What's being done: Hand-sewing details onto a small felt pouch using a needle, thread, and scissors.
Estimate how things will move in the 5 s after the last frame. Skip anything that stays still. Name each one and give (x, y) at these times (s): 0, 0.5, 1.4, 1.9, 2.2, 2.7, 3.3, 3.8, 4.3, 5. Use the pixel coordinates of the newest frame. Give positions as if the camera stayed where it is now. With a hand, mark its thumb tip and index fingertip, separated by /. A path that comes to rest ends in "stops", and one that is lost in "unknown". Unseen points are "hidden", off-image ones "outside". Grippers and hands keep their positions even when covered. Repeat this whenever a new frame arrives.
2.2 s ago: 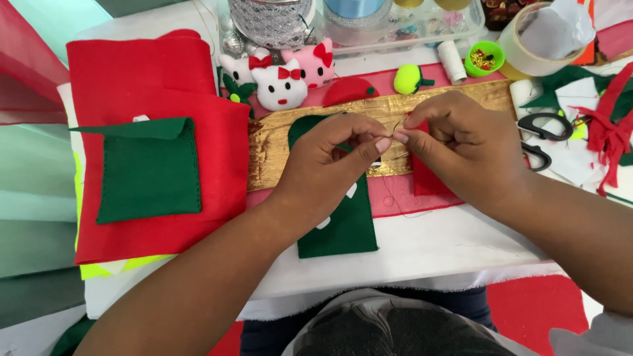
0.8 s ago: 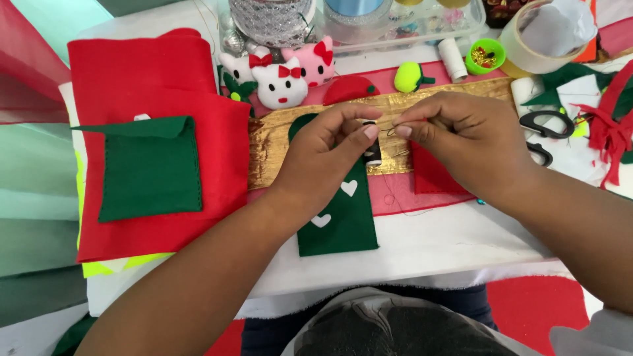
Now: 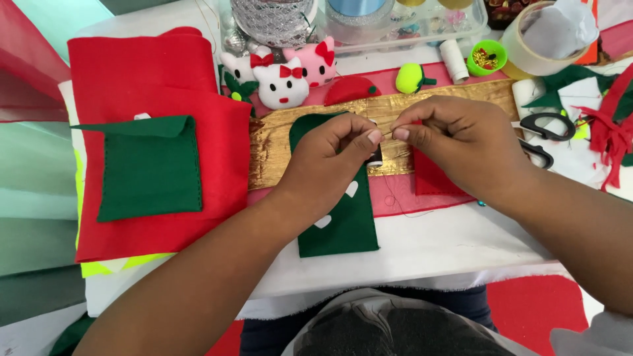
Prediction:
left hand: (377, 132)/(379, 143) (387, 143)/(392, 137) (388, 144)/(387, 135) (384, 145)/(385, 133) (376, 142)/(375, 140) (375, 155)/(371, 158) (369, 141)/(378, 134) (380, 142)/(383, 148) (379, 137)/(381, 146) (367, 136)/(378, 137)
right hand: (399, 129)/(397, 126) (395, 135)/(390, 143) (394, 138)/(393, 144) (397, 135)/(398, 142) (392, 142)/(393, 148) (394, 141)/(395, 144) (410, 130)/(409, 126) (416, 120)/(403, 103) (426, 105)/(421, 100) (411, 127)/(399, 123)

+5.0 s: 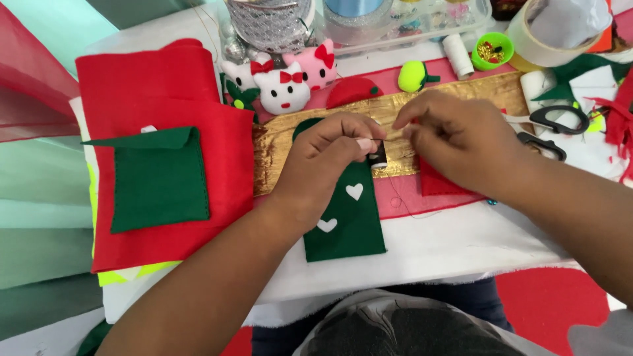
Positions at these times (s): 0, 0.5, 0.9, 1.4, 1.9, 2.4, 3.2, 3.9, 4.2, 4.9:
sewing needle with black thread: (382, 140) (363, 131) (375, 128) (377, 139) (359, 121) (342, 109) (385, 131) (382, 120) (382, 132) (397, 147)
left hand: (368, 144)/(379, 144) (347, 132)/(354, 138) (362, 130)/(372, 135) (376, 133)/(392, 133) (346, 111)/(361, 115) (331, 101)/(340, 95) (373, 132)/(381, 118) (363, 124)/(372, 116) (368, 132)/(380, 123) (383, 142)/(393, 132)
right hand: (413, 131)/(401, 128) (397, 161)/(386, 146) (414, 130)/(398, 120) (398, 178)/(386, 174) (398, 168)/(379, 138) (399, 161)/(378, 151) (418, 113)/(405, 105) (430, 126)/(423, 126) (431, 133)/(425, 133) (427, 127)/(419, 126)

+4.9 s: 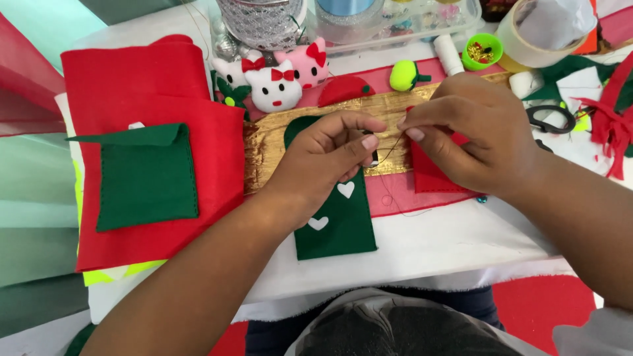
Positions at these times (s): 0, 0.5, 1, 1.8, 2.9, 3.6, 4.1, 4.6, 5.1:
sewing needle with black thread: (387, 143) (389, 147) (377, 138) (376, 140) (375, 136) (375, 136) (377, 135) (383, 133) (379, 147)
left hand: (373, 138)/(383, 128) (384, 153)/(389, 154) (368, 134)/(377, 135) (379, 144)/(378, 142) (373, 138)/(368, 139) (367, 132)/(363, 132) (375, 140)/(371, 138) (367, 129)/(373, 129) (364, 128)/(380, 130)
right hand: (416, 123)/(409, 122) (399, 127)/(388, 109) (392, 143)/(391, 133) (380, 154)/(387, 148) (387, 143)/(387, 134) (390, 141)/(382, 134) (381, 142)/(381, 123) (393, 134)/(403, 128) (392, 155)/(397, 146)

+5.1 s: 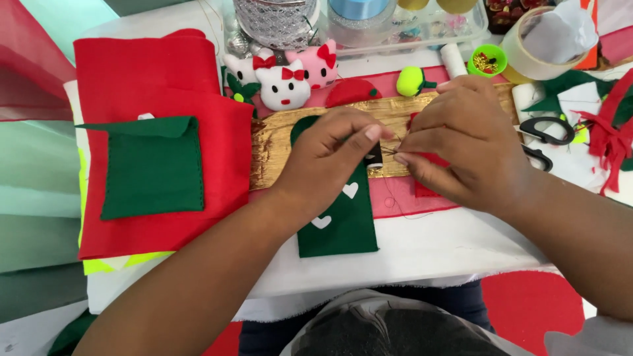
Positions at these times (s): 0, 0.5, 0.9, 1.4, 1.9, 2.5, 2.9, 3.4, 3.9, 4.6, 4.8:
sewing needle with black thread: (389, 147) (394, 142) (389, 142) (382, 132) (389, 127) (390, 122) (394, 119) (397, 118) (398, 116) (393, 111) (393, 124)
left hand: (376, 128)/(390, 130) (387, 141)/(394, 140) (387, 143)/(387, 149) (376, 132)/(379, 132) (375, 129)/(375, 132) (369, 126)/(368, 132) (369, 127)/(368, 133) (368, 126)/(369, 133) (368, 125)/(368, 131) (362, 118)/(365, 116) (376, 133)/(385, 143)
right hand: (401, 155)/(406, 147) (403, 147)/(414, 137) (401, 144)/(404, 123) (378, 189)/(367, 96) (405, 142)/(393, 102) (422, 114)/(419, 120) (433, 106)/(429, 112) (439, 103)/(434, 109) (444, 102)/(440, 109) (442, 95)/(437, 101) (421, 115)/(419, 113)

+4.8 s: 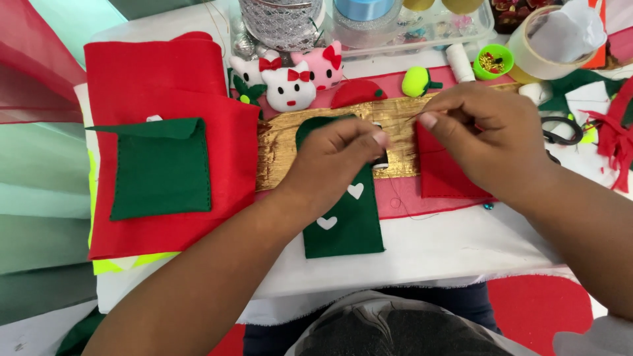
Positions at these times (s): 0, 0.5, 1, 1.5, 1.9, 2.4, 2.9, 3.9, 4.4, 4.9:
sewing needle with black thread: (398, 127) (380, 136) (390, 129) (381, 134) (380, 132) (383, 135) (381, 136) (409, 164) (391, 139) (394, 140)
left hand: (381, 135)/(390, 145) (365, 117)/(376, 120) (373, 121)/(375, 148) (370, 120)/(383, 123) (367, 117)/(381, 114) (372, 123)/(385, 121) (373, 124)/(387, 123) (405, 176)/(408, 172) (389, 140)/(388, 142) (394, 145)/(391, 142)
right hand: (426, 117)/(424, 115) (401, 172)/(392, 167) (415, 135)/(413, 125) (400, 169)/(393, 163) (403, 164)/(391, 161) (401, 167)/(386, 167) (407, 162)/(393, 162) (415, 139)/(408, 136) (401, 152)/(396, 139) (396, 146)/(394, 145)

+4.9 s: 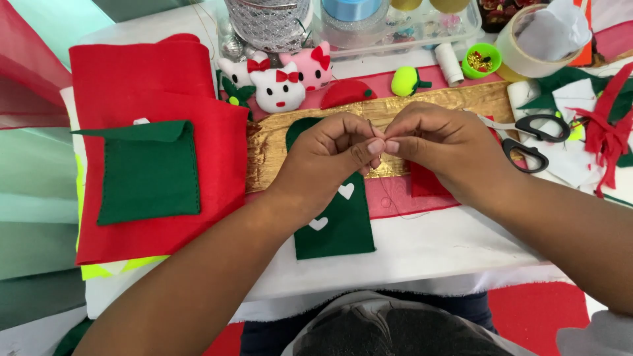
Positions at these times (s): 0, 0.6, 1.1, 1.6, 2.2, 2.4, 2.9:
left hand: (381, 144)/(378, 141) (380, 143)/(376, 145) (379, 149)/(377, 153) (376, 148)/(376, 154) (374, 149)/(373, 155) (376, 150)/(375, 156) (377, 144)/(372, 145)
right hand: (384, 145)/(382, 144) (385, 142)/(386, 142) (390, 136)/(388, 141) (393, 133)/(392, 134) (393, 135)/(385, 139) (394, 135)/(387, 138) (385, 143)/(381, 129)

